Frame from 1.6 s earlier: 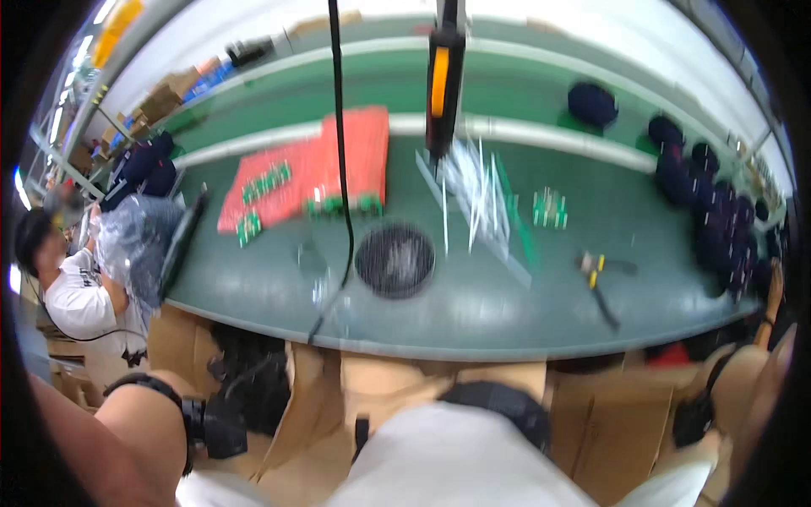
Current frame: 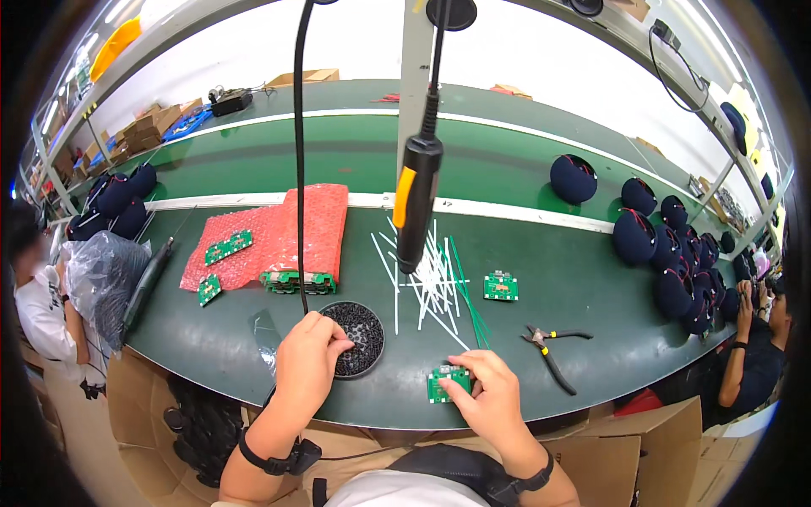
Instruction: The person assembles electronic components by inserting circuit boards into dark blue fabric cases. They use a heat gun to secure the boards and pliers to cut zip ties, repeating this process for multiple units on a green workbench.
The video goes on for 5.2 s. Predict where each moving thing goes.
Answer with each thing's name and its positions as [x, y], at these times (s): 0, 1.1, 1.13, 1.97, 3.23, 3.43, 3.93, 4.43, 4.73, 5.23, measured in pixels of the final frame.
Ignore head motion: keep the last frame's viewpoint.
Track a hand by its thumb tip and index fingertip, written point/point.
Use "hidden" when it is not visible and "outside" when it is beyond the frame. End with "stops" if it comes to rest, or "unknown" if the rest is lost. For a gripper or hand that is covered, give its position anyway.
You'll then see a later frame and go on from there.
left hand: [343, 342]/[336, 339] [344, 342]/[339, 332] [344, 343]/[340, 332] [336, 339]/[337, 331] [238, 322]/[202, 153] [186, 299]/[158, 131] [291, 403]/[294, 389] [341, 403]/[341, 392] [339, 405]/[337, 396] [131, 393]/[131, 384]
right hand: [447, 383]/[454, 361] [445, 409]/[452, 381] [446, 409]/[452, 381] outside/[549, 502] [487, 501]/[481, 495] outside [515, 490]/[485, 499] [462, 396]/[462, 372] stops

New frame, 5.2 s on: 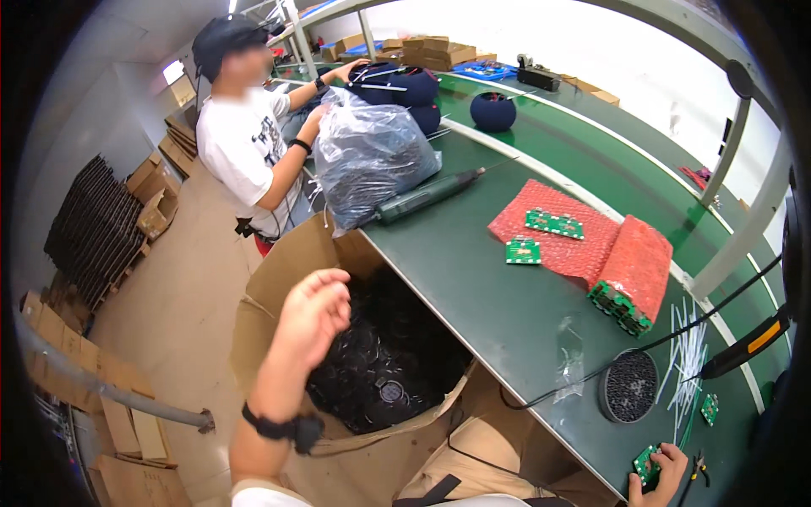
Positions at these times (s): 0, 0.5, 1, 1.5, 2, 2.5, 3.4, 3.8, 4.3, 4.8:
bunch of dark plastic covers: hidden hidden hidden hidden [354, 320] [487, 273] stops
bunch of dark plastic covers: hidden hidden hidden hidden hidden hidden hidden hidden [338, 321] [538, 249]
left hand: [338, 284]/[343, 275] [436, 334]/[436, 327] [434, 342]/[431, 340] [426, 338]/[424, 337] [350, 334]/[350, 310] [462, 270]/[432, 233] [440, 340]/[437, 339] [429, 334]/[427, 333] [326, 336]/[325, 319] [529, 261]/[520, 247]
right hand: [638, 474]/[657, 454] [567, 456]/[587, 459] [568, 472]/[585, 472] [565, 466]/[578, 464] [561, 449]/[579, 456] [560, 450]/[578, 454] [565, 473]/[578, 472] [564, 473]/[572, 469] [552, 452]/[569, 456] [577, 502]/[595, 497]

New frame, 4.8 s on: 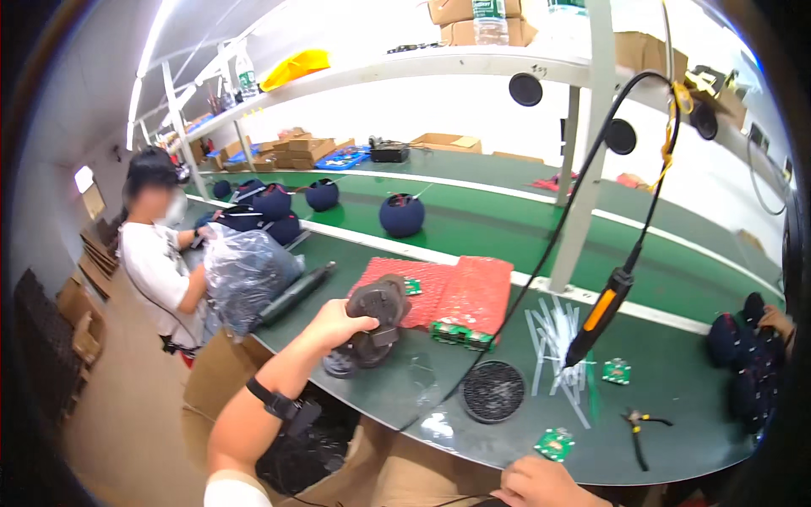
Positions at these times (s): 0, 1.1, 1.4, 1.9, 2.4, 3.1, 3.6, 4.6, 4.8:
green circuit board: [554, 444] [574, 442] [578, 438] [575, 438] [580, 439] [580, 439] [572, 451] [549, 442] [553, 436]
round dark plastic cover: hidden [513, 441] [538, 442] [538, 442] [538, 442] [536, 442] [549, 438] [543, 451] [547, 452]
bunch of dark plastic covers: [376, 314] [407, 317] [407, 317] [365, 310] stops
left hand: [374, 326]/[370, 316] [491, 427]/[501, 413] [505, 432]/[512, 412] [372, 328]/[364, 301] [416, 346]/[414, 345] [526, 482]/[531, 444] [546, 456]/[560, 432] [521, 470]/[543, 439] [541, 459]/[548, 437]
right hand: [496, 496]/[510, 488] [565, 458]/[582, 438] [567, 456]/[585, 438] [565, 457]/[581, 441] [570, 456]/[586, 440] [568, 455]/[589, 433] [561, 469]/[580, 443] [551, 462]/[556, 435] [553, 460]/[557, 439]

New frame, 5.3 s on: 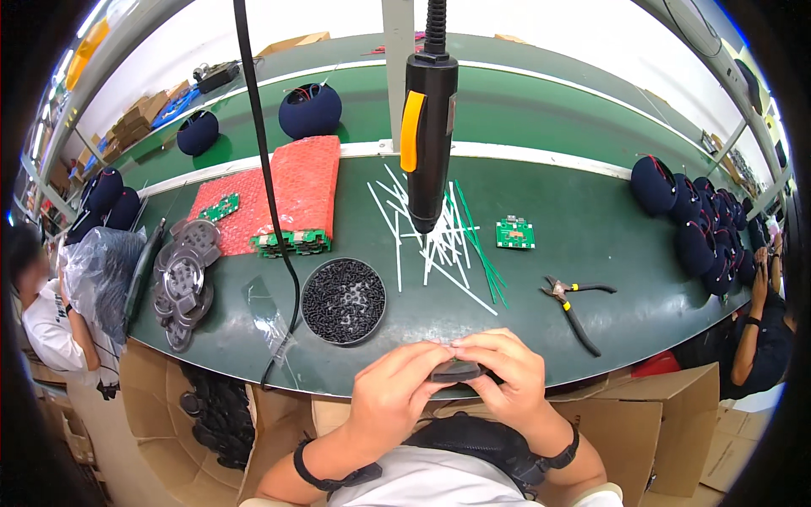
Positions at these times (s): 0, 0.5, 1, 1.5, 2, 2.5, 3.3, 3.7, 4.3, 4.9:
round dark plastic cover: [455, 370] [456, 372] [455, 372] [458, 371] [459, 372] [464, 375] [455, 353] [455, 351] [456, 351] [456, 358]
left hand: [442, 378]/[447, 347] [446, 376]/[445, 353] [443, 376]/[444, 354] [447, 376]/[454, 349] [450, 379]/[456, 351] [459, 388]/[461, 357] [448, 406]/[449, 375] [450, 407]/[450, 373] [453, 401]/[449, 375] [362, 310]/[354, 307]
right hand: [459, 377]/[457, 349] [461, 376]/[463, 354] [459, 381]/[460, 354] [460, 380]/[465, 352] [461, 378]/[466, 358] [470, 374]/[472, 362] [465, 367]/[467, 343] [465, 370]/[462, 340] [469, 362]/[463, 341] [436, 258]/[447, 202]

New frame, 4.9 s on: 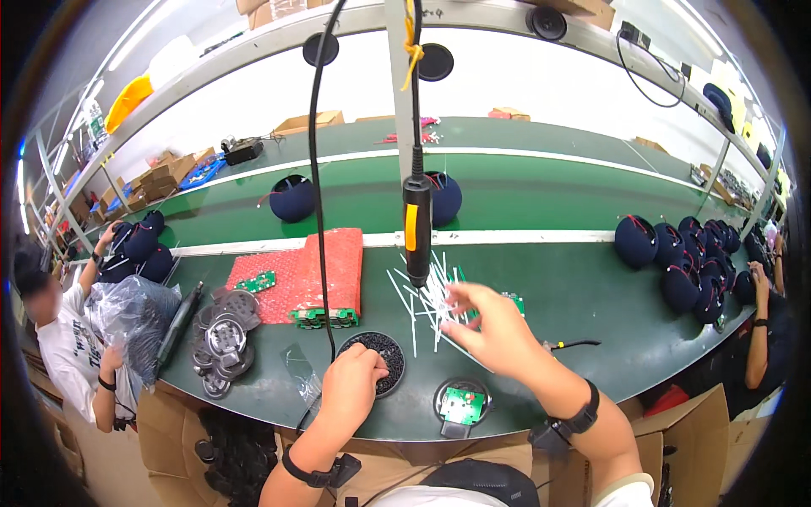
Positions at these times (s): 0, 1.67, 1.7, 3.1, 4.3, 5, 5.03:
green circuit board: [463, 406] [465, 407] [465, 407] [462, 407] [481, 408] [642, 334] [650, 336]
round dark plastic cover: [461, 404] [461, 411] [461, 411] [459, 411] [481, 417] [640, 338] [649, 340]
black and orange electric screwdriver: [417, 228] [507, 330] [506, 330] [487, 340] [428, 239] stops
left hand: [384, 372]/[377, 370] [450, 404]/[448, 391] [451, 404]/[448, 391] [455, 406]/[454, 380] [465, 431]/[471, 408] [428, 416]/[431, 409] [430, 416]/[432, 410]
right hand: [444, 330]/[451, 286] [448, 351]/[456, 325] [447, 351]/[456, 326] [441, 357]/[460, 339] [497, 420]/[494, 404] [652, 352]/[656, 350] [655, 353]/[659, 351]

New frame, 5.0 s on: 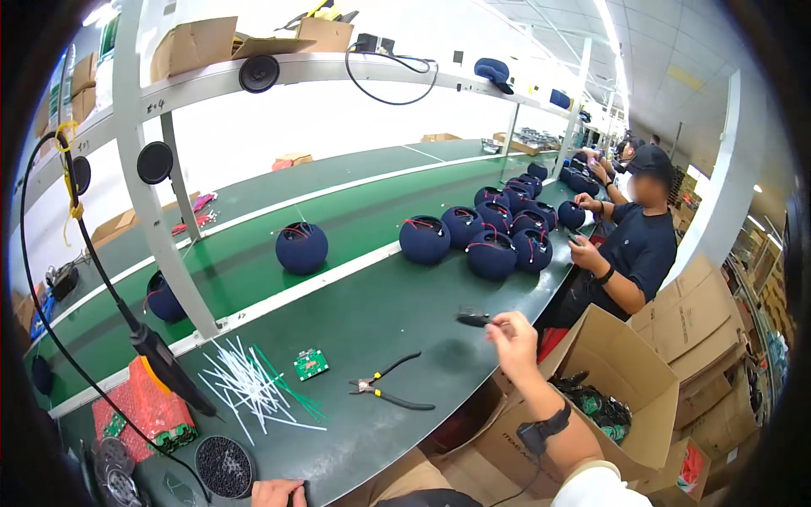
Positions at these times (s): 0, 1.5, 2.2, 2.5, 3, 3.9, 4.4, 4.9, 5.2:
green circuit board: [473, 316] hidden [391, 285] stops
round dark plastic cover: [473, 319] hidden [392, 289] stops
dark blue fabric speaker case: [302, 248] [319, 252] [310, 466] [303, 459] [302, 459] [298, 458] [306, 463] [303, 451] [306, 260]
black and yellow cutting pliers: [380, 384] [380, 384] [380, 384] [377, 388] [392, 436] [364, 448] [371, 395] [378, 382] [378, 382]
white zip tie tail: [300, 215] [317, 200] [333, 421] [375, 433] [364, 419] [367, 423] [267, 368] hidden hidden
left hand: [297, 491]/[294, 486] [306, 486]/[303, 479] [296, 465]/[257, 433] [357, 472]/[339, 440] [354, 470]/[334, 442] [354, 463]/[337, 441] [276, 430]/[273, 427] [252, 426]/[233, 407] [302, 481]/[292, 469]
right hand: [485, 328]/[489, 324] [328, 288]/[330, 255] [380, 436]/[381, 419] [392, 400]/[388, 365] [395, 442]/[394, 420] [361, 457]/[349, 433] [365, 410]/[364, 386] [342, 467]/[334, 434] [314, 278]/[327, 255]

